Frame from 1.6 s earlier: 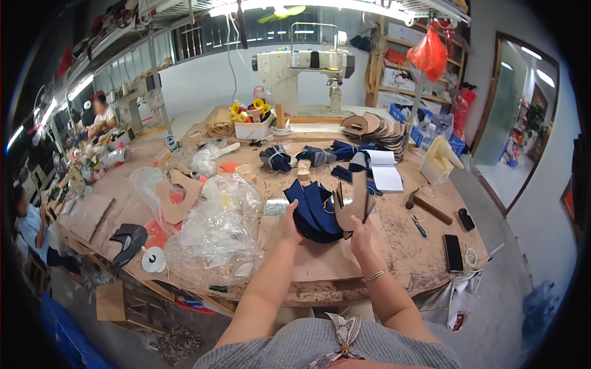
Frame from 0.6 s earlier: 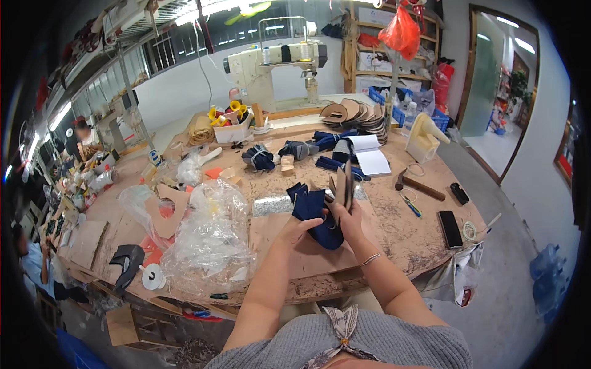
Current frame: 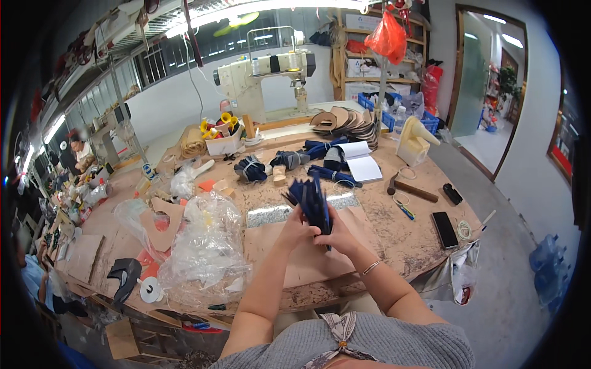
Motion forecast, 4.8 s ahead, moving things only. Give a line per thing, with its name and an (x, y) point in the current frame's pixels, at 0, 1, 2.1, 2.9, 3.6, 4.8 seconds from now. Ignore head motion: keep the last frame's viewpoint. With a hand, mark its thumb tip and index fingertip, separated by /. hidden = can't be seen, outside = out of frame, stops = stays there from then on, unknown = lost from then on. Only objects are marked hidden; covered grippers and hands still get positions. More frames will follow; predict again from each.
stack of navy and tan U-shaped shoe uppers: (312, 207) (297, 215) (310, 214) (308, 219) (298, 216) (290, 205)
left hand: (322, 226)/(315, 196) (303, 219)/(301, 211) (308, 234)/(290, 207) (327, 229)/(321, 209) (309, 215)/(306, 199) (282, 205)/(285, 201)
right hand: (314, 238)/(319, 202) (310, 236)/(311, 223) (341, 212)/(329, 206) (326, 211)/(324, 201) (321, 212)/(323, 202) (353, 186)/(360, 187)

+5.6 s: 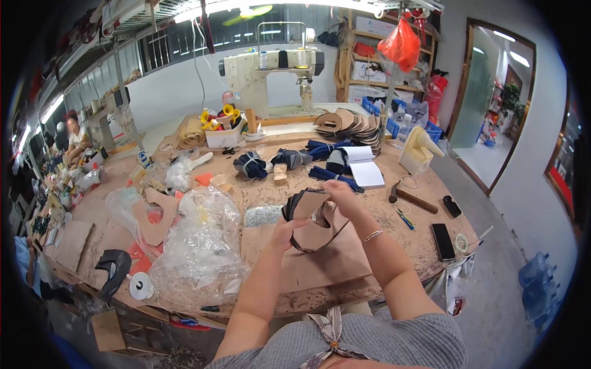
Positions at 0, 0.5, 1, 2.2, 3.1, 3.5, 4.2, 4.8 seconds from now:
stack of navy and tan U-shaped shoe uppers: (310, 220) (304, 215) (316, 239) (308, 239) (301, 238) stops
white pen with blue cap: hidden hidden hidden hidden (342, 227) (336, 238) (336, 238) (339, 247)
pale rubber band: (340, 228) (290, 237) hidden (289, 231) (281, 234) stops
left hand: (305, 223)/(306, 210) (302, 214)/(297, 199) (310, 242)/(311, 227) (288, 244)/(275, 237) (319, 272)/(314, 256) (320, 272)/(316, 258) (319, 272)/(317, 258) (316, 271)/(314, 262)
right hand: (324, 186)/(319, 185) (318, 249)/(309, 250) (335, 227)/(316, 203) (469, 246)/(472, 246) (316, 234)/(321, 235) (313, 239)/(319, 241) (315, 238)/(321, 241) (315, 249)/(321, 250)

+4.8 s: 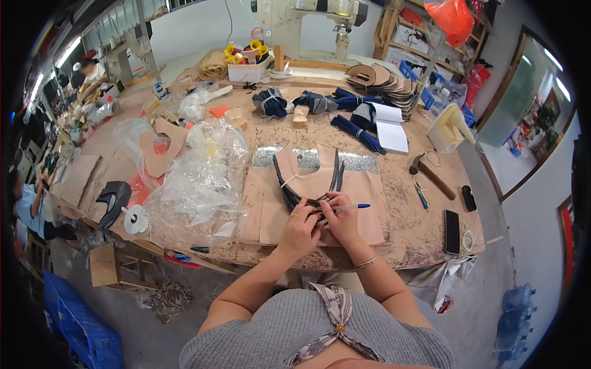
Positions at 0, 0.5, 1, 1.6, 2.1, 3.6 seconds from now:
white pen with blue cap: (348, 207) (347, 207) (362, 201) (357, 201) (357, 213) (385, 251)
left hand: (318, 227)/(318, 217) (319, 226)/(317, 219) (319, 226)/(318, 221) (319, 226)/(318, 221) (313, 224)/(314, 221) (288, 231)/(315, 189)
right hand: (322, 203)/(329, 206) (323, 202)/(330, 206) (335, 194)/(337, 200) (333, 194)/(336, 199) (331, 209)/(335, 216) (382, 230)/(381, 227)

